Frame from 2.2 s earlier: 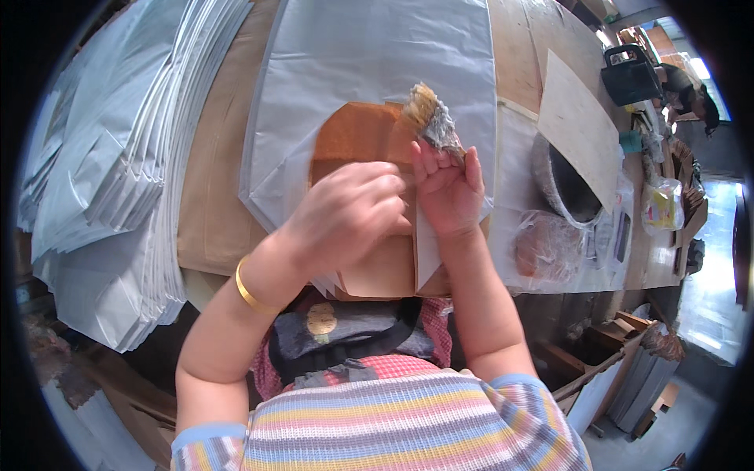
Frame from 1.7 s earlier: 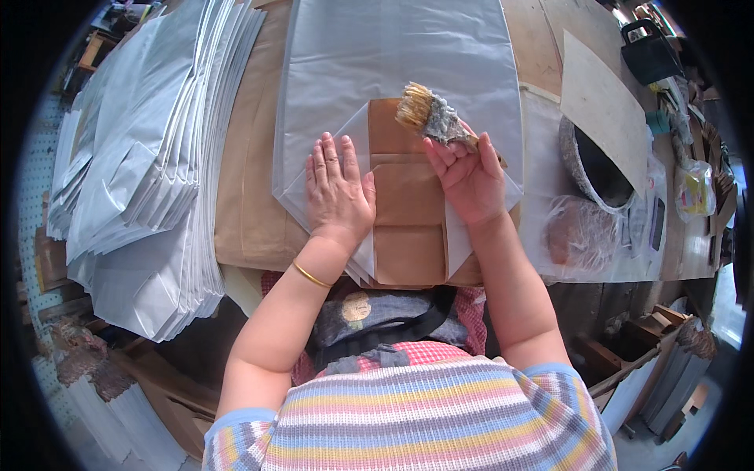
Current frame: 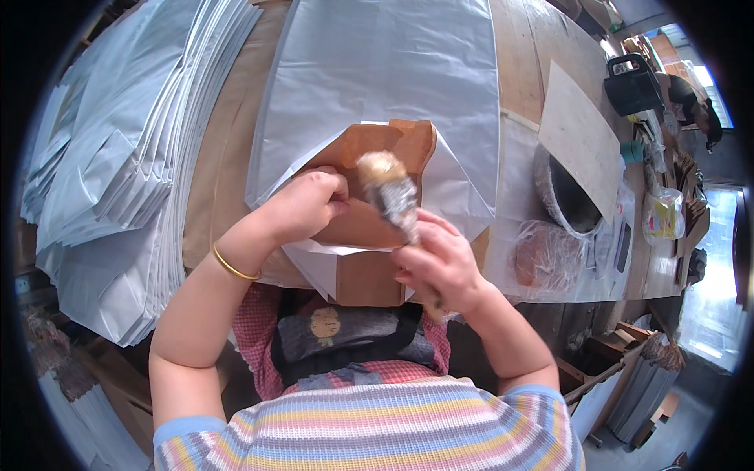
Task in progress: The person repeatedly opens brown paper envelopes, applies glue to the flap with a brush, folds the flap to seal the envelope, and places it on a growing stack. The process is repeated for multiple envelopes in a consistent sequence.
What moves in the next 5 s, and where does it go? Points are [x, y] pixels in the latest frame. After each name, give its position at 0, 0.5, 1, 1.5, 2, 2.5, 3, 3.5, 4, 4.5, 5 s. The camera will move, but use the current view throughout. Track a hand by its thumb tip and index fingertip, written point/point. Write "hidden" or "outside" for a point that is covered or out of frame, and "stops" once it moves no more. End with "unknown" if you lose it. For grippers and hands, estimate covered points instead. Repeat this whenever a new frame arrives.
wooden-handled glue brush: [403, 218] [422, 222] [421, 220] [465, 149] [430, 151] [456, 277] [420, 300] [408, 291] [382, 310] [412, 322] [453, 132]
white paper bag with brown lining: [377, 130] [375, 135] [379, 143] [382, 135] [378, 139] [379, 136] [377, 136] [373, 143] [375, 145] [382, 142] [381, 121]
left hand: [344, 207]/[344, 202] [343, 193]/[333, 190] [343, 184]/[330, 174] [345, 183]/[345, 180] [337, 197]/[321, 154] [340, 206]/[343, 162] [340, 195]/[345, 163] [339, 187]/[346, 166] [340, 185]/[347, 165] [335, 189]/[345, 168] [332, 196]/[342, 175]
right hand: [416, 268]/[412, 250] [421, 225]/[421, 211] [408, 212]/[412, 213] [492, 167]/[473, 145] [466, 162]/[441, 147] [448, 280]/[443, 264] [411, 299]/[407, 290] [402, 285]/[403, 290] [391, 332]/[375, 313] [412, 326]/[410, 314] [444, 127]/[444, 128]

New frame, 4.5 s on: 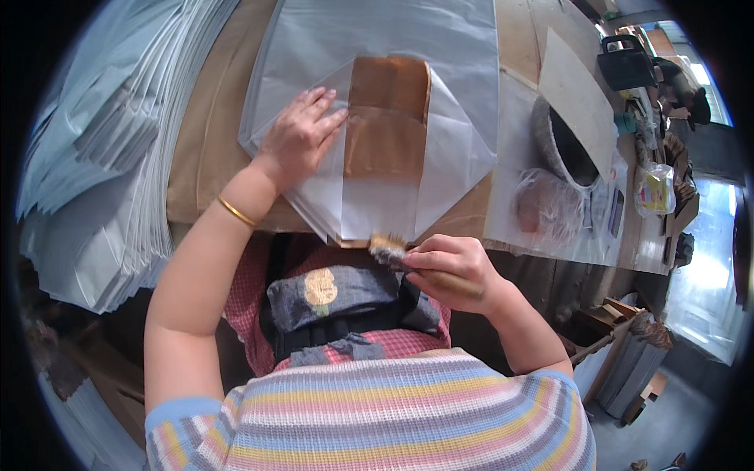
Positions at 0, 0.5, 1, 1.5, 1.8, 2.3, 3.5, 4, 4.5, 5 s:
wooden-handled glue brush: [418, 266] [453, 77] [373, 104] [431, 75] [570, 203] [566, 199] stops
white paper bag with brown lining: [379, 85] [373, 73] [374, 68] [378, 65] [379, 56] [373, 71] [375, 85] [371, 86] [374, 76] [373, 73]
left hand: [329, 132]/[340, 111] [325, 139]/[337, 117] [333, 140]/[320, 122] [328, 137]/[313, 127] [316, 138]/[309, 126] [289, 113]/[299, 102] [303, 225]/[317, 199] [324, 146]/[308, 149] [338, 137]/[312, 127] [342, 194]/[333, 122]
right hand: [418, 270]/[416, 255] [443, 71]/[443, 73] [362, 106]/[361, 95] [423, 85]/[423, 74] [559, 220]/[565, 196] [449, 127]/[445, 118] [432, 227]/[439, 208] [425, 159]/[435, 161] [427, 139]/[440, 143] [392, 197]/[414, 143]

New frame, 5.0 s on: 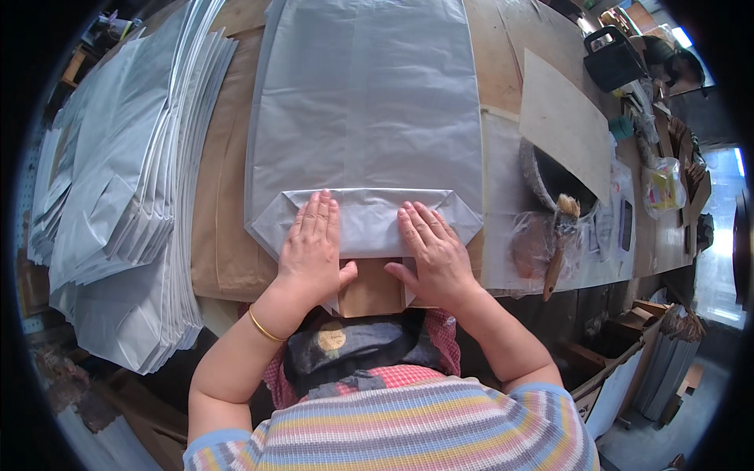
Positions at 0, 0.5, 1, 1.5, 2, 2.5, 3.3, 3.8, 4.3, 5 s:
white paper bag with brown lining: [365, 135] [347, 98] [75, 136] [120, 163] stops
white paper bag with brown lining: [371, 288] [371, 288] [371, 288] [371, 288] [357, 137] [356, 149] [365, 152] [373, 154] [357, 161] [352, 164]
left hand: [348, 261]/[330, 197] [382, 215]/[382, 189] [68, 215]/[69, 185] [199, 246]/[201, 203] [277, 199]/[279, 195] [323, 253]/[337, 203] [328, 194]/[311, 168] [304, 199]/[313, 181] [322, 172]/[324, 176] [323, 175]/[327, 178]
right hand: [392, 262]/[406, 210] [457, 225]/[455, 200] [395, 240]/[387, 229] [436, 210]/[440, 180] [446, 190]/[443, 183] [393, 250]/[373, 200] [422, 187]/[419, 177] [368, 216]/[370, 201] [390, 200]/[399, 181] [403, 190]/[405, 167]

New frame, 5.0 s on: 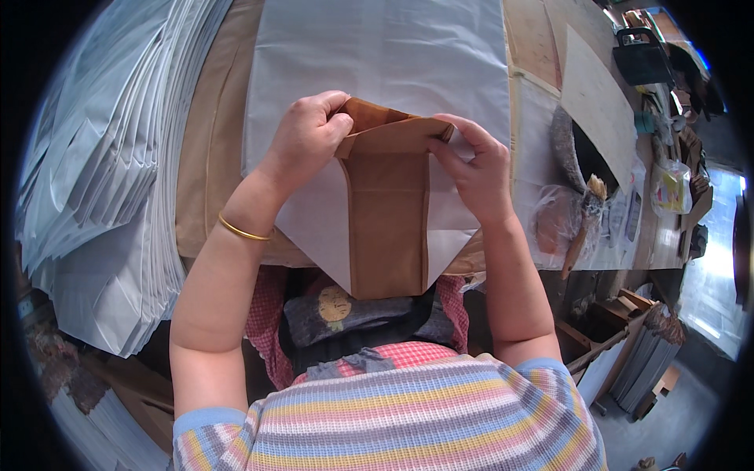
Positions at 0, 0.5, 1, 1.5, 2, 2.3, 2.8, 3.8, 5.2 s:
wooden-handled glue brush: [586, 221] [586, 221] [586, 221] [586, 221] [586, 221] [586, 221] [586, 221] [586, 221] [606, 180]
white paper bag with brown lining: [379, 106] [378, 108] [377, 109] [393, 93] [382, 95] [381, 95] [391, 111] [399, 82] [448, 71]
left hand: [341, 116]/[344, 121] [339, 116]/[349, 118] [336, 120]/[351, 121] [382, 141]/[382, 135] [384, 126]/[378, 125] [376, 117]/[373, 117] [371, 201]/[369, 199] [327, 168]/[321, 155] [319, 207]/[319, 170]
right hand: [432, 143]/[437, 118] [432, 141]/[435, 117] [458, 134]/[457, 115] [453, 130]/[439, 120] [411, 177]/[416, 175] [417, 169]/[420, 170] [427, 225]/[428, 195] [445, 156]/[445, 144] [607, 171]/[603, 174]

